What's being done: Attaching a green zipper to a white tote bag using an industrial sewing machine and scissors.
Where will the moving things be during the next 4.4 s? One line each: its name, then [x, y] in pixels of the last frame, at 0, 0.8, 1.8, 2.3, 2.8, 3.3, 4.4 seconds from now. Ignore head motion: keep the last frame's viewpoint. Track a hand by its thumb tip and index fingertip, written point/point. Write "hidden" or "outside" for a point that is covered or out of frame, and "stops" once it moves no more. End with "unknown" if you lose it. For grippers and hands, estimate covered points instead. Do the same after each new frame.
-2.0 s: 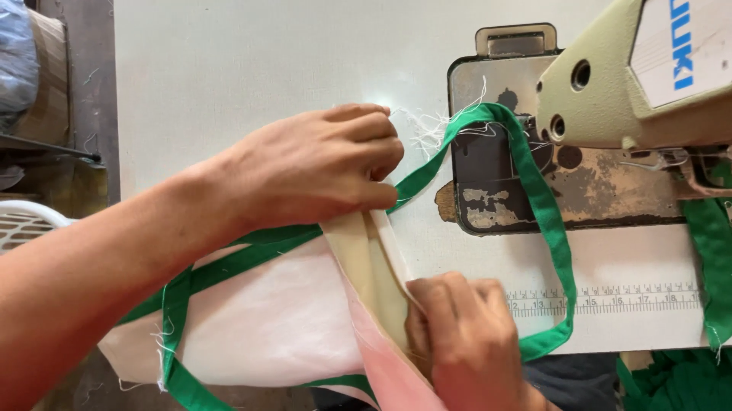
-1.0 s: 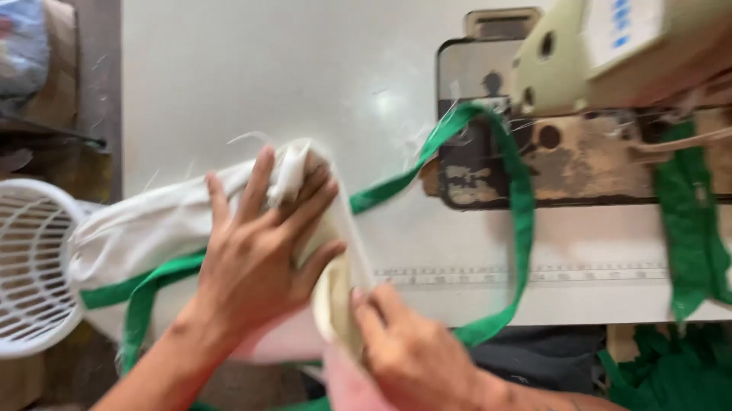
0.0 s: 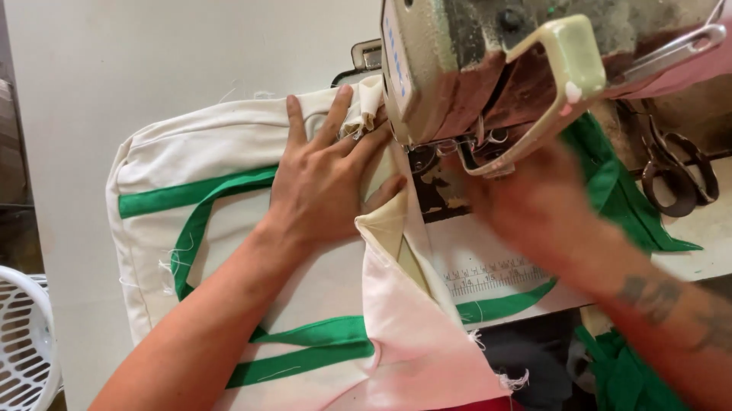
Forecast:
white tote bag with green handles: [286, 268] [292, 270] [282, 279] [287, 293] [277, 296] [270, 372] [283, 323]
green zipper panel: [618, 188] [618, 188] [618, 188] [618, 188] [627, 155] hidden [396, 251]
left hand: [405, 180]/[392, 126] [428, 297]/[414, 306] [403, 197]/[396, 134] [403, 212]/[394, 140] [403, 211]/[392, 137] [514, 320]/[520, 253] [396, 194]/[389, 175]
right hand: [439, 178]/[434, 155] [420, 242]/[407, 195] [411, 246]/[402, 188] [619, 119]/[628, 101] [653, 120]/[667, 131] unknown

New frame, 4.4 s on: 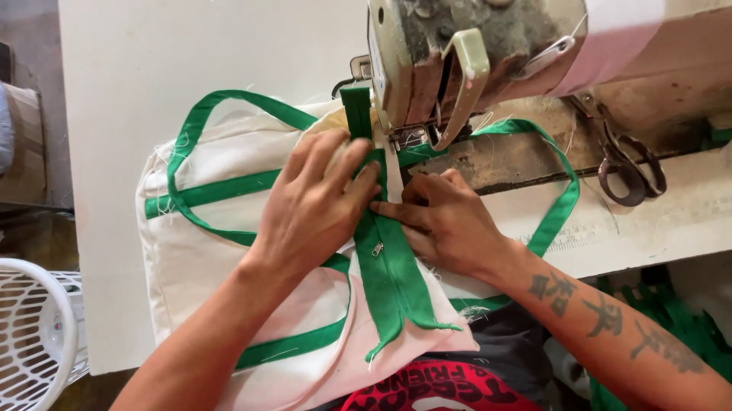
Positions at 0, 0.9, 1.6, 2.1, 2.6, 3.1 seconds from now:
white tote bag with green handles: [280, 274] [282, 251] [279, 244] [280, 244] [280, 233] [290, 223]
green zipper panel: [381, 234] [389, 238] [390, 237] [388, 234] [384, 229] [397, 222]
left hand: [378, 178]/[373, 164] [389, 200]/[380, 161] [387, 201]/[377, 165] [382, 202]/[375, 159] [385, 201]/[380, 170] [398, 188]/[392, 159]
right hand: [392, 219]/[379, 205] [407, 219]/[413, 216] [401, 212]/[391, 178] [403, 209]/[388, 179] [404, 217]/[388, 175] [415, 203]/[402, 165]

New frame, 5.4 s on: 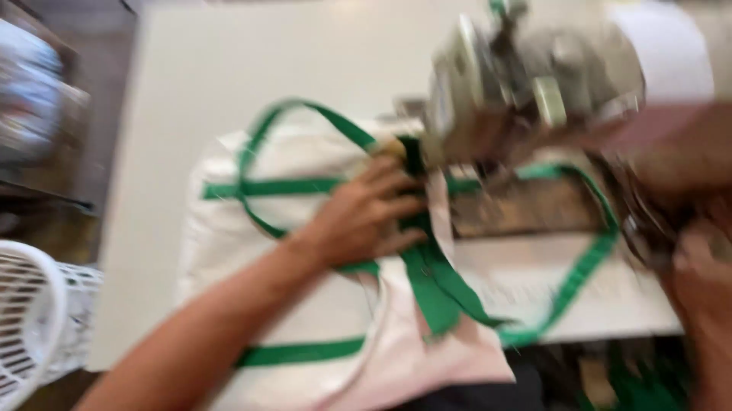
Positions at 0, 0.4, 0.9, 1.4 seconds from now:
right hand: [699, 195]/[726, 169] [702, 202]/[730, 191] [501, 151]/[490, 149] [474, 146]/[451, 163]

